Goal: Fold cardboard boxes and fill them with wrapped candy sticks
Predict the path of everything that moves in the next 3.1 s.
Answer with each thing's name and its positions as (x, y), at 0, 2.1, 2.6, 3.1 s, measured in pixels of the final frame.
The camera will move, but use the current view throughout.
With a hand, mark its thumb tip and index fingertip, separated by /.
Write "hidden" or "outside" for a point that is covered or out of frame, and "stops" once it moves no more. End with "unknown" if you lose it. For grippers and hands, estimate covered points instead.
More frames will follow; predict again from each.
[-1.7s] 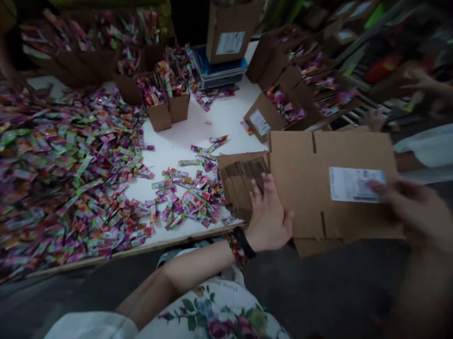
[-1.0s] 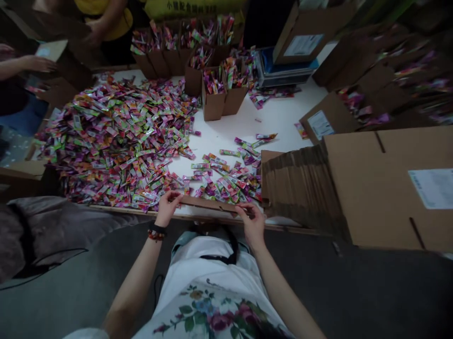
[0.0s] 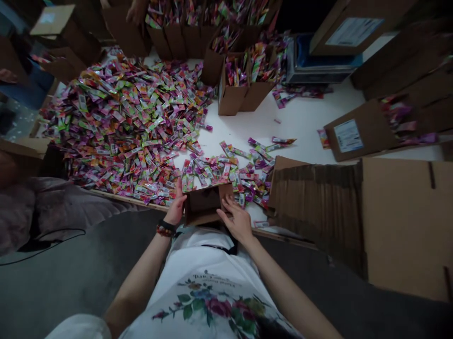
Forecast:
brown cardboard box with white label: (207, 203) hidden (207, 191) (209, 190)
bunch of wrapped candy sticks: hidden (144, 105) (196, 147) (233, 142)
right hand: (217, 209)/(219, 198) (146, 110)/(137, 100) (202, 151)/(197, 137) (229, 135)/(234, 133)

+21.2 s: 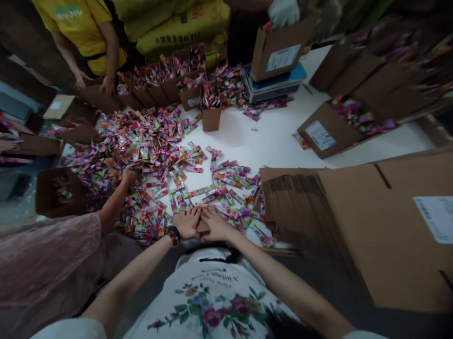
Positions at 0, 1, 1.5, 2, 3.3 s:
brown cardboard box with white label: (200, 226) (182, 168) (182, 168) (182, 168) (181, 211)
bunch of wrapped candy sticks: hidden hidden (160, 155) (202, 164) hidden
right hand: (201, 237)/(199, 214) (221, 160)/(232, 154) (163, 162)/(164, 159) (206, 161)/(205, 154) (185, 169)/(181, 161)

